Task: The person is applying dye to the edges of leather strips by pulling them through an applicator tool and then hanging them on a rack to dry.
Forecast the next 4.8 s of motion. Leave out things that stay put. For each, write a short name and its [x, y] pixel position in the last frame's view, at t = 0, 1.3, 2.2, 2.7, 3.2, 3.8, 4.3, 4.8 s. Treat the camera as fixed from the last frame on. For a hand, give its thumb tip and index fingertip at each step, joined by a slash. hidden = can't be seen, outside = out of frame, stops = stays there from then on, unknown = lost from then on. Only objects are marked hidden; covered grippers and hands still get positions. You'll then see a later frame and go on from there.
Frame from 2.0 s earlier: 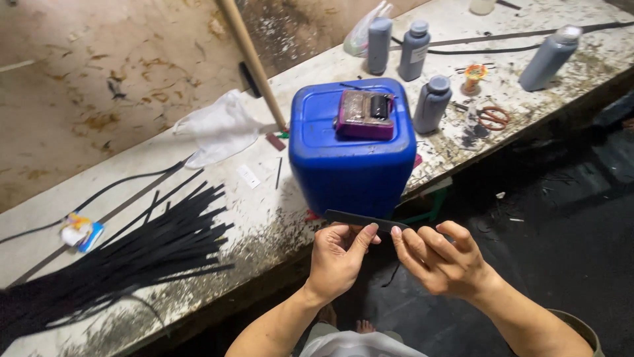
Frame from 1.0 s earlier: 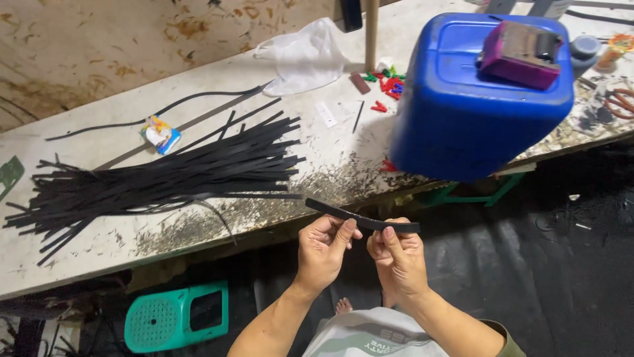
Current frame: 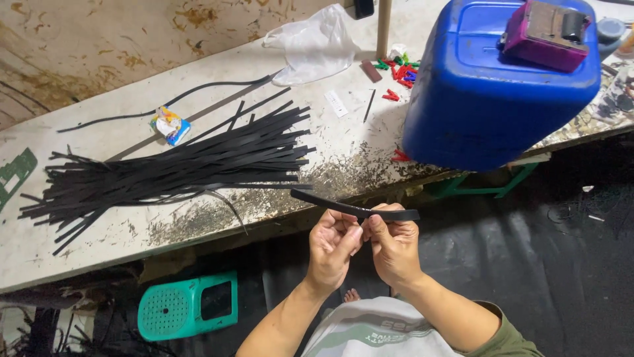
black leather strip: [363, 212] [364, 228] [356, 219] [353, 228] [346, 230] [350, 231] [341, 231] [335, 238]
left hand: [359, 229]/[355, 219] [354, 230]/[353, 239] [337, 226]/[337, 231] [319, 230]/[320, 237] [317, 236]/[320, 246] [336, 236]/[337, 244] [303, 240]/[305, 246] [293, 248]/[293, 242]
right hand: [371, 212]/[371, 222] [375, 232]/[377, 238] [386, 224]/[385, 229] [385, 231]/[385, 234] [379, 233]/[377, 233] [378, 233]/[372, 229] [395, 233]/[400, 246] [378, 239]/[376, 240]

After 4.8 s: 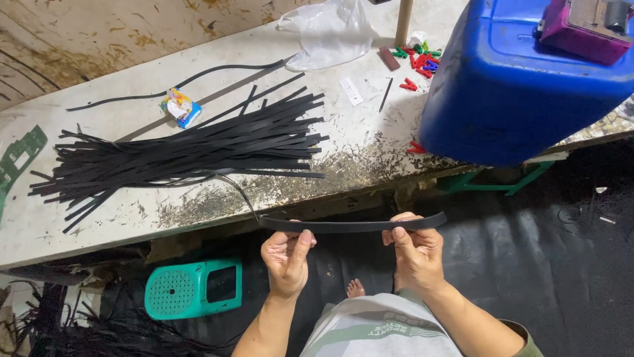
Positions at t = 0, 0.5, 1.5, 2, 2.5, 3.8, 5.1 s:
black leather strip: [352, 227] [353, 228] [342, 236] [334, 248] [325, 254] [321, 267] [334, 299]
left hand: [308, 235]/[308, 230] [343, 236]/[346, 245] [302, 247]/[302, 260] [328, 258]/[332, 271] [295, 271]/[300, 278] [311, 284]/[320, 292] [323, 323]/[330, 326]
right hand: [396, 230]/[394, 231] [370, 232]/[369, 239] [382, 237]/[383, 242] [353, 251]/[353, 252] [364, 249]/[361, 241] [341, 265]/[341, 266] [357, 292]/[362, 298]

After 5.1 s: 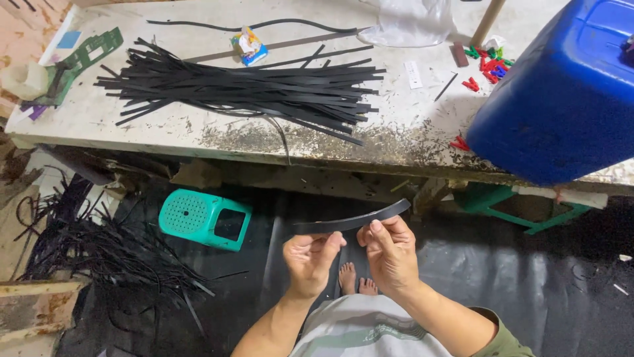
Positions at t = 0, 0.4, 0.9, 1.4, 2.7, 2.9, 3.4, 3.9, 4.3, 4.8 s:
black leather strip: [353, 222] [346, 229] [350, 229] [348, 229] [391, 202] [395, 199] [387, 204] [407, 208] [473, 205] [514, 215]
left hand: [339, 236]/[343, 242] [329, 242]/[334, 247] [300, 246]/[305, 249] [333, 242]/[338, 249] [330, 230]/[334, 240] [329, 233]/[331, 233] [364, 219]/[366, 226] [386, 218]/[389, 219] [420, 214]/[421, 208] [460, 209]/[462, 206]
right hand: [375, 224]/[377, 231] [384, 222]/[386, 226] [383, 226]/[383, 223] [372, 227]/[372, 226] [412, 199]/[412, 199] [407, 199]/[405, 194] [389, 210]/[383, 203] [422, 208]/[422, 203] [447, 208]/[443, 202] [488, 216]/[488, 211]

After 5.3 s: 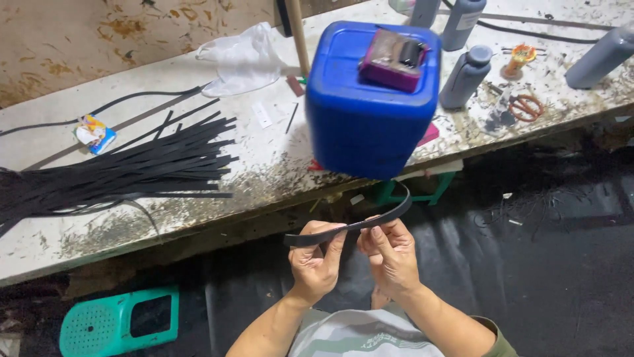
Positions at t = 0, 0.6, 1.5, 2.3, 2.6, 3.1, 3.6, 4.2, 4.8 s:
black leather strip: [384, 218] [449, 176] [475, 123] [477, 123] [474, 126] stops
thin black applicator stick: [386, 31] [386, 31] [385, 38] [481, 94] [479, 94] [474, 99] stops
left hand: [343, 233]/[344, 229] [417, 185]/[417, 181] [452, 135]/[452, 131] [454, 132]/[454, 128] [451, 135]/[452, 130] stops
right hand: [375, 230]/[370, 223] [475, 203]/[461, 213] [398, 50]/[400, 49] [499, 80]/[482, 84] [496, 80]/[476, 87] [489, 82]/[470, 88] [495, 76]/[472, 87] [498, 80]/[471, 89] [493, 86]/[468, 92]

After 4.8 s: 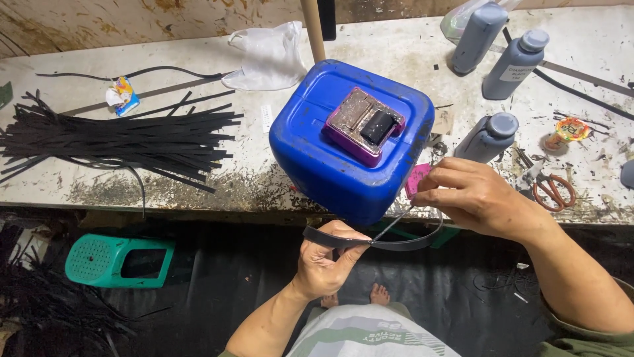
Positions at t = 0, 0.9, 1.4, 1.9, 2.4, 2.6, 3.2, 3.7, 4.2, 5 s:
black leather strip: [394, 246] [393, 248] [393, 247] [394, 247] [393, 246] [393, 246] [392, 245] [397, 247] [411, 254] [444, 274]
thin black applicator stick: [394, 222] [394, 221] [397, 223] [397, 223] [396, 223] [396, 223] [406, 212] [425, 171] [458, 189] [505, 228]
left hand: [366, 245]/[367, 241] [366, 246]/[367, 243] [366, 245]/[368, 242] [368, 245]/[368, 242] [368, 245]/[368, 242] [368, 245]/[369, 241] [369, 244]/[371, 242] [370, 246]/[372, 243] [385, 253]/[385, 250] [419, 275]/[419, 271]
right hand: [434, 207]/[411, 200] [435, 204]/[410, 200] [438, 207]/[417, 203] [437, 208]/[416, 204] [435, 206]/[418, 203] [437, 210]/[419, 202] [438, 202]/[427, 198] [455, 184]/[454, 175] [474, 204]/[473, 201] [505, 232]/[504, 232]

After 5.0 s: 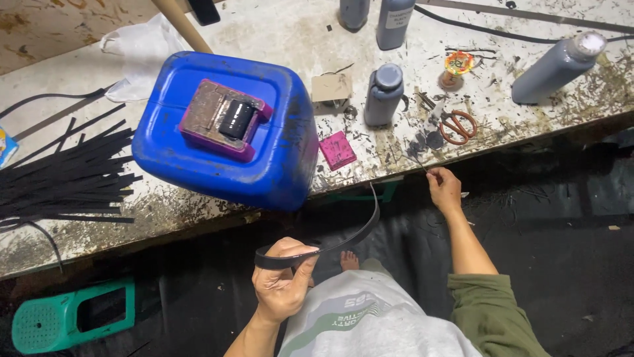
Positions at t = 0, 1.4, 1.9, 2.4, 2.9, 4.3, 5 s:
black leather strip: [339, 247] [329, 245] [301, 245] [278, 243] [272, 241] [266, 244] [260, 251]
thin black applicator stick: [428, 170] [446, 168] [327, 120] [287, 100] [292, 100] [255, 212] [249, 221]
left hand: [316, 255]/[314, 251] [307, 256]/[306, 252] [277, 255]/[277, 254] [256, 253]/[256, 250] [250, 248]/[250, 245] [239, 249]/[239, 244] [236, 256]/[236, 252]
right hand: [429, 173]/[428, 173] [448, 173]/[451, 173] [346, 138]/[345, 128] [311, 107]/[312, 100] [323, 112]/[318, 100] [280, 181]/[266, 182] [268, 194]/[254, 197]

